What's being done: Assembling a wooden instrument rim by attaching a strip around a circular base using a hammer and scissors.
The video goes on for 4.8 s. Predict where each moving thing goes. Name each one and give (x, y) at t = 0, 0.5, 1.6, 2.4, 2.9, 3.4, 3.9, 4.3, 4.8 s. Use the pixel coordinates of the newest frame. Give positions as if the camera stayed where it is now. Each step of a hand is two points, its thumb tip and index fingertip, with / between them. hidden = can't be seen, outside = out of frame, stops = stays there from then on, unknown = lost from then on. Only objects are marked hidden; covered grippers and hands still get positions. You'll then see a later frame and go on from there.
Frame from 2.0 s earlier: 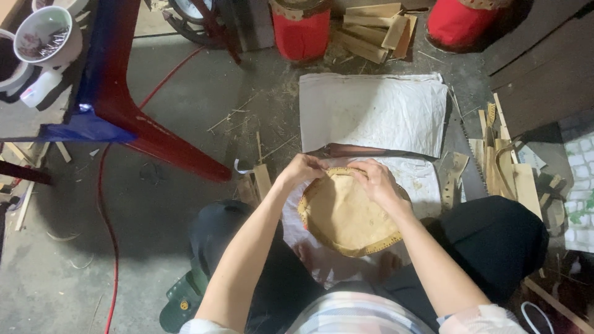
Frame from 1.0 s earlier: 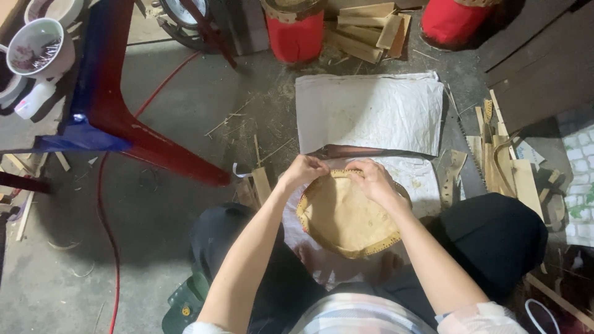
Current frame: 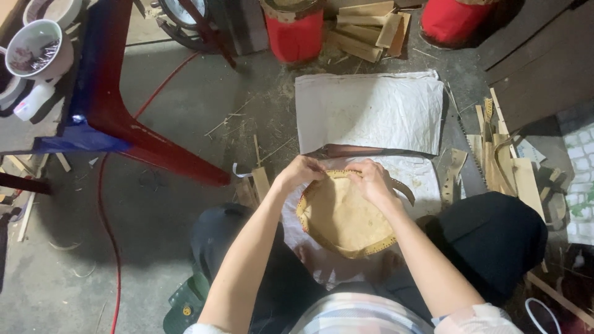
yellow patterned rim strip: (351, 173) (351, 174) (387, 180) (368, 176) (359, 175) (353, 176) (352, 175) stops
left hand: (324, 179)/(326, 172) (328, 173)/(328, 172) (336, 170)/(336, 163) (342, 174)/(338, 169) (343, 175)/(338, 170) (344, 175)/(340, 172) (309, 160)/(308, 160) (310, 181)/(307, 186) (309, 186)/(308, 187)
right hand: (348, 174)/(345, 168) (350, 174)/(345, 168) (348, 174)/(345, 169) (373, 178)/(374, 172) (354, 175)/(355, 169) (352, 177)/(354, 171) (354, 177)/(355, 171) (352, 176)/(351, 168) (351, 175)/(349, 169)

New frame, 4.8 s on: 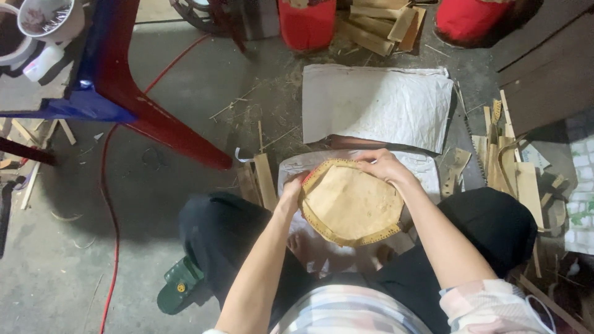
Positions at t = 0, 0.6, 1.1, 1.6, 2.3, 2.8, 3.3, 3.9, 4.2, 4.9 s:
yellow patterned rim strip: (351, 163) (350, 164) (350, 163) (349, 163) (352, 164) (353, 163) (353, 164) (351, 163) (350, 163) (422, 218)
left hand: (310, 174)/(309, 175) (325, 172)/(323, 159) (328, 170)/(325, 160) (328, 169)/(325, 160) (336, 167)/(332, 161) (336, 167)/(330, 158) (334, 167)/(330, 159) (336, 168)/(330, 157) (324, 164)/(320, 153) (299, 166)/(302, 170)
right hand: (353, 165)/(351, 159) (353, 166)/(346, 156) (352, 165)/(344, 156) (354, 165)/(347, 157) (355, 165)/(348, 158) (356, 166)/(347, 158) (355, 166)/(348, 158) (350, 167)/(348, 160) (351, 168)/(348, 160) (418, 170)/(407, 175)

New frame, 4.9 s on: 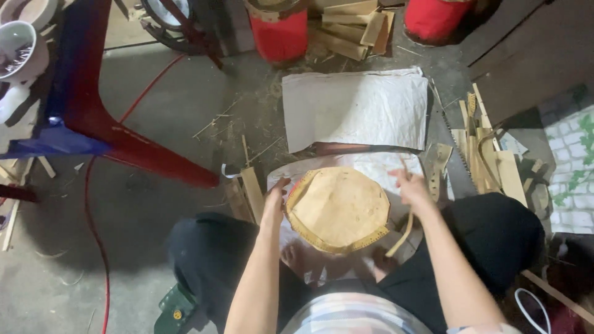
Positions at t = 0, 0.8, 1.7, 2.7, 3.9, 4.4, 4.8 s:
yellow patterned rim strip: (409, 215) (398, 188) (397, 190) (399, 192) (391, 190) stops
left hand: (283, 177)/(288, 181) (299, 178)/(298, 182) (298, 187)/(297, 184) (298, 188)/(296, 181) (292, 192)/(292, 190) stops
right hand: (400, 169)/(391, 174) (381, 180)/(377, 189) (381, 184)/(375, 188) (379, 184)/(375, 192) (377, 187)/(372, 187) (371, 185)/(371, 190) (372, 185)/(372, 191)

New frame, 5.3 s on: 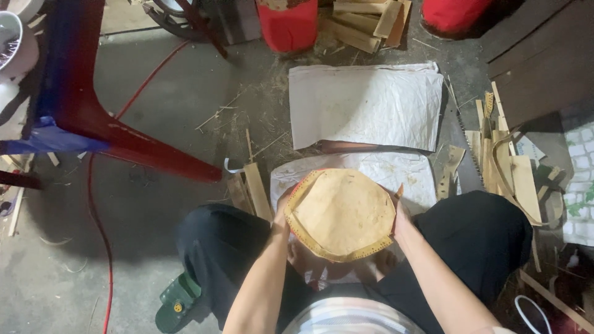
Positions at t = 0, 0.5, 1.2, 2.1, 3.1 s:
right hand: (380, 188)/(379, 193) (380, 187)/(378, 193) (380, 186)/(377, 193) (381, 186)/(377, 194) (401, 193)/(392, 192)

